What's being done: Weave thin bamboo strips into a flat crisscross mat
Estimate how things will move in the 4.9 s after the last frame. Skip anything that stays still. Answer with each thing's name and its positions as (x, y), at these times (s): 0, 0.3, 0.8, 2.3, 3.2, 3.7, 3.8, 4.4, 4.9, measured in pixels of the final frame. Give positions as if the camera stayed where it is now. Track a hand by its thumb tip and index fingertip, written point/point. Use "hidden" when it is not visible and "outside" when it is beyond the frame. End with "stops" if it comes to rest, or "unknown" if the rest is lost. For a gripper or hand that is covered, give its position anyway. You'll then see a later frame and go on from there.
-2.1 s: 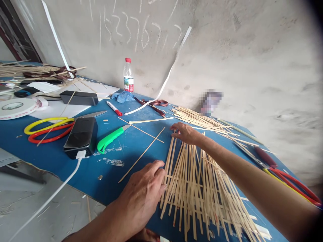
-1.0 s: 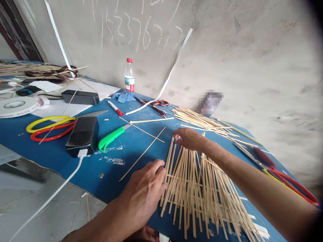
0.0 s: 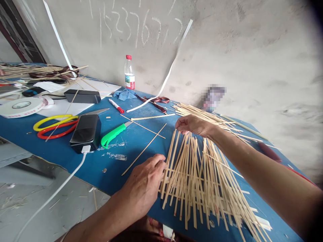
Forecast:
left hand: (156, 173)/(168, 171) (156, 174)/(169, 171) (155, 172)/(167, 170) (157, 170)/(164, 175) (160, 170)/(163, 175) (169, 133)/(169, 134) (174, 134)/(171, 131) (175, 136)/(174, 133) (172, 136)/(173, 133)
right hand: (177, 130)/(177, 130) (177, 133)/(175, 135) (175, 143)/(176, 147) (171, 158)/(174, 161) (170, 159)/(170, 161) (184, 131)/(181, 132) (183, 132)/(181, 132) (176, 136)/(179, 129) (178, 129)/(180, 126)

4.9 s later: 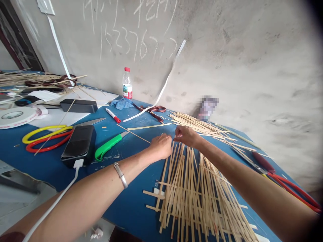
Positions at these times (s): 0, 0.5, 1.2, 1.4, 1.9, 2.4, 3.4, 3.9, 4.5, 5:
left hand: (169, 147)/(170, 144) (168, 144)/(170, 140) (167, 145)/(167, 145) (167, 144)/(167, 144) (168, 145)/(171, 143) (175, 145)/(175, 145) (174, 145)/(174, 147) (173, 147)/(174, 149) (174, 146)/(176, 149) (175, 145)/(175, 148)
right hand: (175, 140)/(176, 136) (175, 138)/(173, 135) (178, 138)/(177, 136) (178, 137)/(178, 136) (178, 138)/(177, 137) (176, 139)/(176, 139) (177, 148)/(176, 146) (177, 145)/(176, 145) (180, 143)/(179, 139) (177, 145)/(177, 143)

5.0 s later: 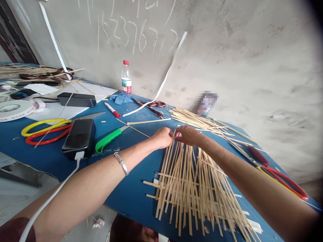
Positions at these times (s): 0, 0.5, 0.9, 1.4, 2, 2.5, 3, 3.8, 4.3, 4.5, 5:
right hand: (176, 139)/(176, 137) (174, 142)/(175, 140) (177, 135)/(178, 135) (177, 136)/(178, 135) (177, 138)/(177, 138) (177, 137)/(180, 137) (177, 140)/(178, 137) (176, 169)/(171, 174) (205, 193)/(195, 194) (199, 198)/(192, 194) (182, 192)/(175, 181)

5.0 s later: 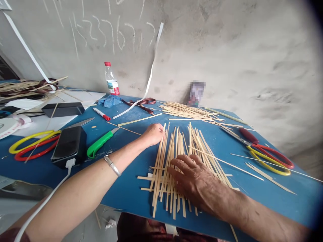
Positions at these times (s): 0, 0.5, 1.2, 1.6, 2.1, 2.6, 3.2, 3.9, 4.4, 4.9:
right hand: (174, 181)/(168, 172) (176, 182)/(170, 175) (174, 185)/(166, 174) (174, 182)/(167, 177) (173, 189)/(165, 184) (174, 196)/(163, 190) (174, 176)/(168, 169) (177, 181)/(171, 178) (181, 181)/(177, 181) (182, 180)/(171, 176)

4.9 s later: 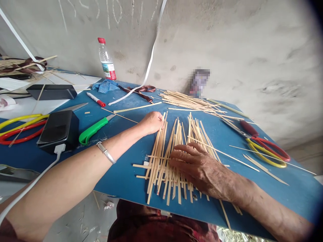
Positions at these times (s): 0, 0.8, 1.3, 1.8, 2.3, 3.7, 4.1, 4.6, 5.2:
right hand: (179, 169)/(168, 165) (188, 170)/(172, 164) (210, 168)/(191, 168) (205, 174)/(191, 172) (204, 174)/(188, 171) (199, 173)/(188, 171) (196, 172)/(183, 166) (191, 173)/(178, 166) (195, 167)/(180, 161)

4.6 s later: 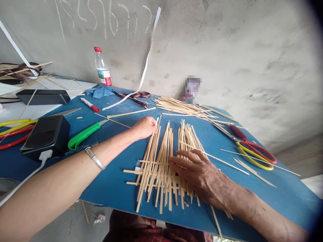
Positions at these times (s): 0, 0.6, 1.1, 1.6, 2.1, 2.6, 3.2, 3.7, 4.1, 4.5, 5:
single thin bamboo strip: (215, 158) (215, 158) (215, 158) (215, 158) (215, 158) (215, 158) (212, 157) (232, 164) (250, 179) stops
left hand: (154, 129)/(157, 131) (154, 129)/(157, 130) (153, 129)/(157, 131) (154, 129)/(156, 131) (155, 129)/(157, 129) (155, 128)/(157, 128) (156, 128)/(158, 128) (156, 126)/(156, 122) (155, 152)/(156, 146) (155, 178)/(155, 164) (172, 182)/(175, 165)
right hand: (182, 177)/(169, 170) (187, 171)/(172, 166) (184, 179)/(172, 174) (182, 179)/(168, 171) (174, 179)/(159, 171) (163, 184)/(146, 172) (218, 159)/(214, 155) (245, 168)/(240, 169) (213, 196)/(203, 169) (210, 204)/(199, 175) (197, 194)/(187, 170)

